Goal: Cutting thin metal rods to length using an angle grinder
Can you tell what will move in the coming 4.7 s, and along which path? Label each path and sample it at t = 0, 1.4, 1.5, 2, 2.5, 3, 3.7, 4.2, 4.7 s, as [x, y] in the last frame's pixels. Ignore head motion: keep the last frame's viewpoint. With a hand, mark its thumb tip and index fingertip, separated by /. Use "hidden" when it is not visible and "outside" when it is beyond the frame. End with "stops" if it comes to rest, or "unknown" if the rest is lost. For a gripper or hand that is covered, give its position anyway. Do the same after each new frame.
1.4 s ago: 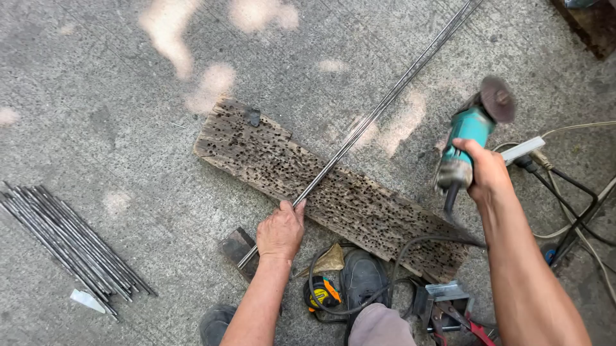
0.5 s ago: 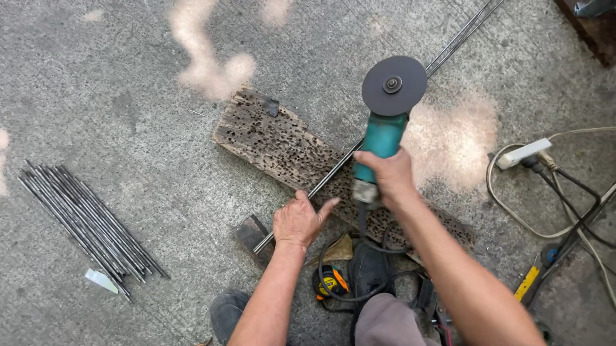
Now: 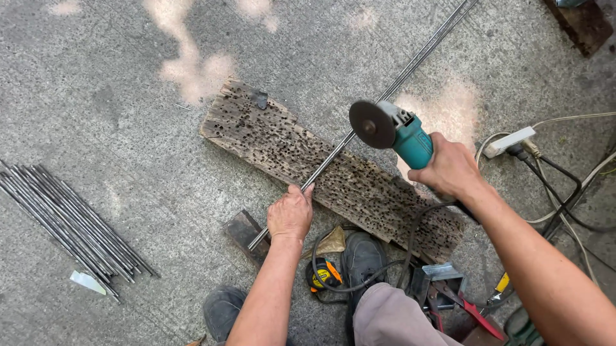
teal angle grinder: [404, 137] [398, 149] stops
bunch of long metal rods: [380, 101] [378, 114] stops
right hand: [402, 177]/[424, 149] [409, 184]/[428, 156] [410, 185]/[428, 156] [409, 183]/[428, 155] [413, 187]/[433, 159] [413, 184]/[430, 156] [404, 183]/[424, 155] [407, 182]/[427, 157] [408, 188]/[429, 161]

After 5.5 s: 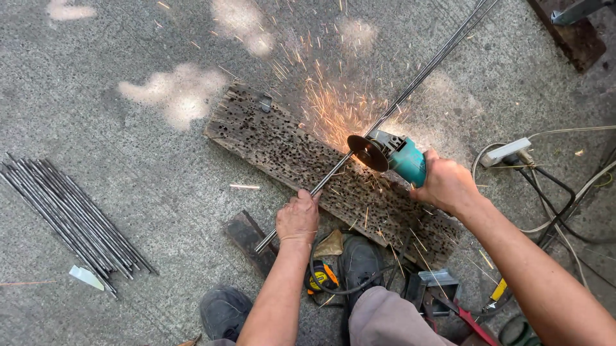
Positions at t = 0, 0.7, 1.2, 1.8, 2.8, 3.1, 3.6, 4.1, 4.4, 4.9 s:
teal angle grinder: [398, 157] [400, 156] [400, 158] [397, 153] [420, 153] [431, 166] [442, 171] [457, 176] stops
bunch of long metal rods: [384, 118] [386, 117] [386, 117] [392, 113] [416, 80] [416, 80] [416, 80] [421, 78] [421, 86] [420, 80]
bunch of short metal rods: hidden hidden hidden hidden [275, 182] [182, 198] [171, 209] stops
single short metal rod: hidden hidden hidden hidden hidden hidden [189, 163] [356, 143] [357, 147] [365, 138]
left hand: [320, 195]/[304, 203] [318, 196]/[304, 202] [321, 193]/[304, 202] [318, 196]/[304, 200] [284, 182]/[270, 191] [188, 182]/[186, 194] [195, 164]/[191, 173] [355, 144]/[353, 141] [359, 146]/[351, 138] [363, 142]/[366, 150]
right hand: [409, 192]/[430, 165] [410, 191]/[431, 165] [414, 193]/[432, 167] [409, 191]/[426, 163] [418, 191]/[434, 172] [422, 199]/[435, 187] [429, 192]/[434, 186] [442, 196]/[442, 193] stops

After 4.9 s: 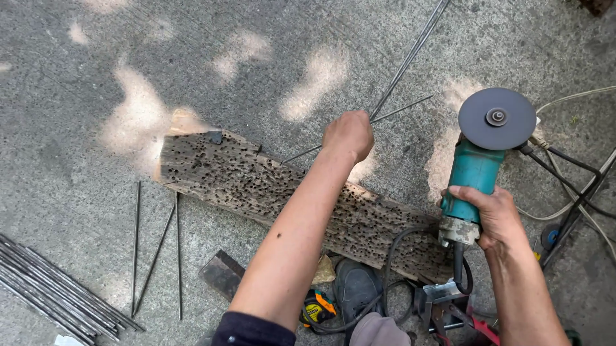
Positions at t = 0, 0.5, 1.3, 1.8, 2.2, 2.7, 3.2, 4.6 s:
teal angle grinder: [477, 163] [456, 169] [437, 168] [429, 171] [432, 165] [422, 167] [413, 174] [404, 175]
bunch of long metal rods: [409, 60] [330, 130] [264, 179] [272, 182] [284, 177] [275, 190] stops
single short metal rod: [358, 129] [259, 221] [279, 193] [280, 195] [275, 203] [261, 203] [459, 216] [196, 252]
left hand: [355, 135]/[360, 143] [270, 223]/[260, 229] [271, 204]/[271, 194] [272, 208]/[270, 200] [270, 214]/[265, 217] [265, 216]/[253, 209] [421, 269]/[398, 228] [247, 251]/[213, 270]
right hand: [458, 193]/[460, 183] [442, 193]/[443, 184] [430, 188]/[437, 176] [419, 194]/[431, 175] [428, 186]/[432, 177] [417, 191]/[424, 176] [417, 188]/[408, 180] [325, 177]/[320, 156]

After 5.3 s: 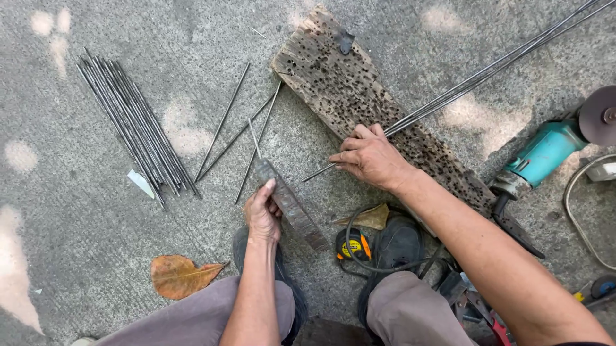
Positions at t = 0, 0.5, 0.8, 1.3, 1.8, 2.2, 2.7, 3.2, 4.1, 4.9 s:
teal angle grinder: [553, 146] [553, 146] [553, 146] [553, 146] [553, 146] [553, 146] [553, 146] [553, 146] [553, 146] [606, 123]
bunch of long metal rods: [457, 91] [466, 88] [461, 89] [459, 90] [479, 83] [457, 84] [455, 80] [458, 81] [492, 69] [470, 78]
dark metal block: [292, 205] [303, 185] [302, 185] [293, 203] [296, 196] [298, 188] stops
single short metal rod: [264, 168] [281, 156] [281, 157] [268, 179] [328, 165] [399, 123] [384, 131] [385, 132] [382, 137] hidden
left hand: [274, 180]/[273, 189] [288, 157]/[280, 172] [289, 159]/[285, 167] [303, 187]/[276, 192] [321, 138]/[317, 130] [378, 148]/[348, 141] [375, 143]/[352, 145] [379, 142]/[353, 146] [379, 145]/[357, 155] [377, 143]/[353, 154]
right hand: [336, 167]/[334, 160] [334, 166]/[338, 163] [333, 167]/[338, 164] [330, 168]/[335, 163] [352, 144]/[352, 129] [412, 112]/[409, 122] [394, 117]/[393, 128] [395, 118]/[398, 131] [418, 123]/[421, 131] [594, 140]/[594, 124]

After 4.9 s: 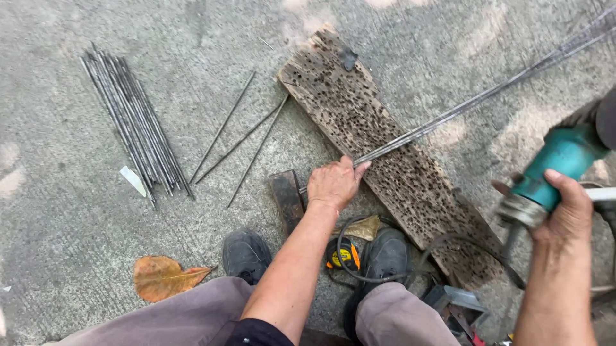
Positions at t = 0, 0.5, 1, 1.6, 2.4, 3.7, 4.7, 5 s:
teal angle grinder: [563, 159] [487, 127] [441, 99] [514, 131] [513, 149] [511, 134] [508, 135] [508, 141]
bunch of long metal rods: [457, 110] [454, 115] [478, 102] [463, 114] [498, 99] [516, 94] [514, 92] [510, 92]
left hand: [366, 164]/[343, 173] [380, 166]/[348, 171] [384, 182]/[346, 172] [373, 167]/[348, 175] stops
right hand: [553, 174]/[551, 161] [439, 156]/[465, 135] [396, 113]/[432, 107] [483, 168]/[530, 131] [518, 199]/[542, 148] [519, 186]/[544, 129] [518, 188]/[548, 129] [518, 192]/[545, 136]

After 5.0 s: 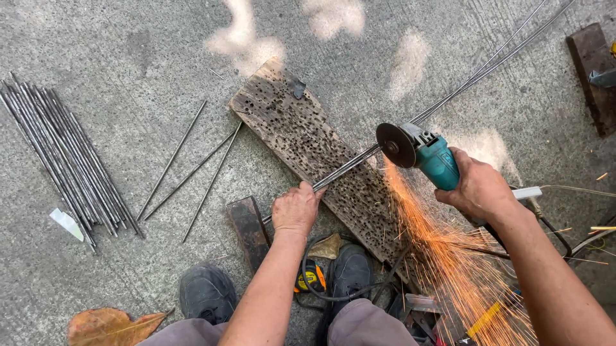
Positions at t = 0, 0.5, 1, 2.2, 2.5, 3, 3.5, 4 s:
bunch of long metal rods: [424, 115] [421, 115] [421, 114] [414, 114] [411, 114] [415, 114] [413, 114] [455, 90]
right hand: [442, 198]/[454, 150] [444, 201]/[455, 154] [442, 195]/[452, 147] [441, 198]/[453, 152] [442, 198]/[453, 152] [439, 196]/[451, 152] [438, 198]/[447, 151] [436, 205]/[446, 164]

